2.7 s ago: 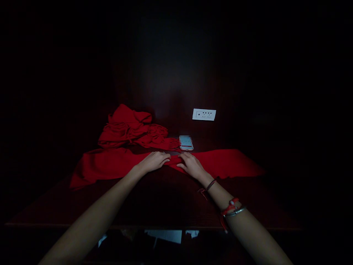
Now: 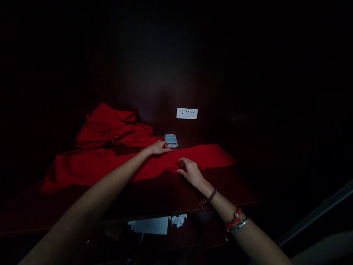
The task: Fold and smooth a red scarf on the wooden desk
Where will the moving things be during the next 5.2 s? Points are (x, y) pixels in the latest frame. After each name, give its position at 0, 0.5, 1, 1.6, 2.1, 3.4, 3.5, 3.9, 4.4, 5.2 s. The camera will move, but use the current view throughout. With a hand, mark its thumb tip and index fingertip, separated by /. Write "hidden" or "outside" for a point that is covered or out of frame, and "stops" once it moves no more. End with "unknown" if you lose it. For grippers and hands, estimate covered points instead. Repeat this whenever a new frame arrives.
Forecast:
long red scarf: (152, 165) (143, 162) (142, 162) (141, 162) (140, 162) (140, 162) stops
left hand: (170, 152)/(170, 150) (172, 158)/(172, 159) (171, 156)/(171, 157) (172, 161)/(173, 161) (166, 154)/(165, 156) stops
right hand: (180, 169)/(178, 163) (183, 168)/(183, 161) (184, 162)/(185, 165) (186, 162)/(184, 161) (191, 158)/(190, 158) (196, 156)/(195, 157) (195, 156)/(195, 157) (191, 158)/(191, 160) (197, 162)/(196, 159) (205, 164)/(204, 162)

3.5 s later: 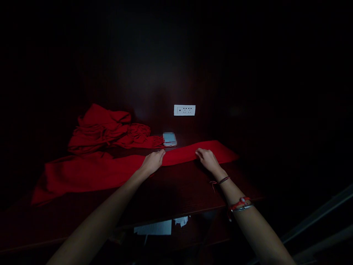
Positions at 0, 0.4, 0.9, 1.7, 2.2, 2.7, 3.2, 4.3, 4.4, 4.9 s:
left hand: (164, 154)/(164, 157) (165, 154)/(165, 157) (164, 153)/(164, 155) (164, 154)/(164, 156) (184, 165)/(185, 153) (196, 157)/(195, 156) (197, 156)/(197, 155) (198, 158)/(198, 158) (199, 158)/(198, 158) (167, 157)/(167, 158)
right hand: (196, 153)/(195, 154) (191, 156)/(192, 158) (198, 159)/(197, 156) (206, 161)/(205, 160) (210, 157)/(208, 160) (205, 164)/(207, 156) (211, 158)/(210, 159) (205, 159)/(205, 158) (203, 160)/(203, 158) (197, 168)/(192, 164)

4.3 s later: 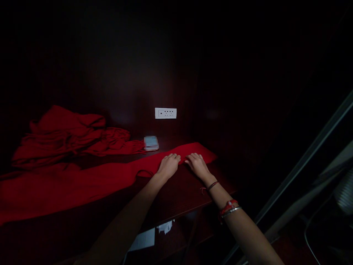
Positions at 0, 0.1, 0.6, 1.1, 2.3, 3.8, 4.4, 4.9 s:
long red scarf: (113, 177) (113, 178) (112, 174) (125, 175) (137, 174) (102, 172) (114, 172) (115, 171)
left hand: (179, 160)/(179, 160) (180, 160)/(180, 160) (148, 161)/(148, 163) unknown
right hand: (186, 161)/(186, 160) (184, 162)/(184, 160) (178, 170)/(173, 167) (175, 165)/(173, 165) (217, 150)/(212, 146) (190, 167)/(185, 157) (190, 159)/(188, 158) (191, 161)/(191, 159)

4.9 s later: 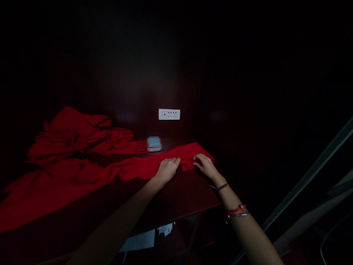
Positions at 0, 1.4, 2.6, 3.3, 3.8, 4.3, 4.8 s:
left hand: (177, 164)/(179, 163) (182, 164)/(185, 162) (188, 153)/(187, 152) (182, 156)/(185, 152) (178, 172)/(182, 165) (162, 170)/(167, 168) (159, 165)/(161, 165)
right hand: (193, 164)/(193, 162) (198, 161)/(196, 161) (201, 166)/(199, 166) (201, 164)/(200, 167) (202, 165)/(200, 166) (187, 169)/(183, 165) (180, 162)/(179, 161)

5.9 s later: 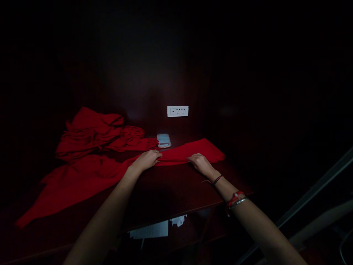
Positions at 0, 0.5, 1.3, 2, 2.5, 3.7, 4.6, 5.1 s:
long red scarf: (130, 163) (127, 163) (135, 166) (141, 166) (133, 162) (140, 164) (138, 163) (139, 168)
left hand: (159, 159)/(159, 160) (159, 157)/(158, 159) (144, 156)/(149, 155) (142, 163)/(148, 162) (152, 166)/(153, 166) (86, 171)/(96, 158) (153, 172)/(152, 170) (78, 190)/(77, 191)
right hand: (189, 161)/(187, 161) (183, 161)/(181, 158) (172, 157)/(175, 159) (167, 159)/(167, 160) (167, 164)/(165, 162) (171, 157)/(171, 158) (172, 158)/(172, 159) (175, 157)/(174, 157)

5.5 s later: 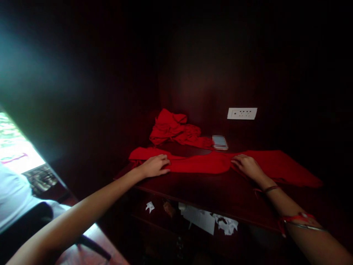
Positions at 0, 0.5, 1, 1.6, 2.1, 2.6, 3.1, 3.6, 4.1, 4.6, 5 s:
long red scarf: (199, 163) (200, 163) (199, 162) (201, 161) (200, 162) (197, 159) (188, 160) (179, 159) (182, 163) stops
left hand: (165, 166)/(166, 163) (170, 168)/(171, 167) (150, 159)/(151, 157) (154, 157)/(154, 152) (154, 167)/(155, 165) (140, 134)/(135, 136) (224, 166)/(224, 157) (209, 160)/(210, 162) (224, 172)/(225, 166) (226, 171)/(226, 168) (227, 170)/(230, 172)
right hand: (233, 161)/(231, 161) (225, 161)/(222, 162) (232, 163)/(226, 161) (232, 161)/(227, 161) (231, 161)/(228, 162) (230, 162)/(227, 163) (229, 159)/(227, 158) (238, 166)/(233, 164) (238, 167)/(234, 166) (255, 174)/(251, 172) (252, 174)/(249, 173)

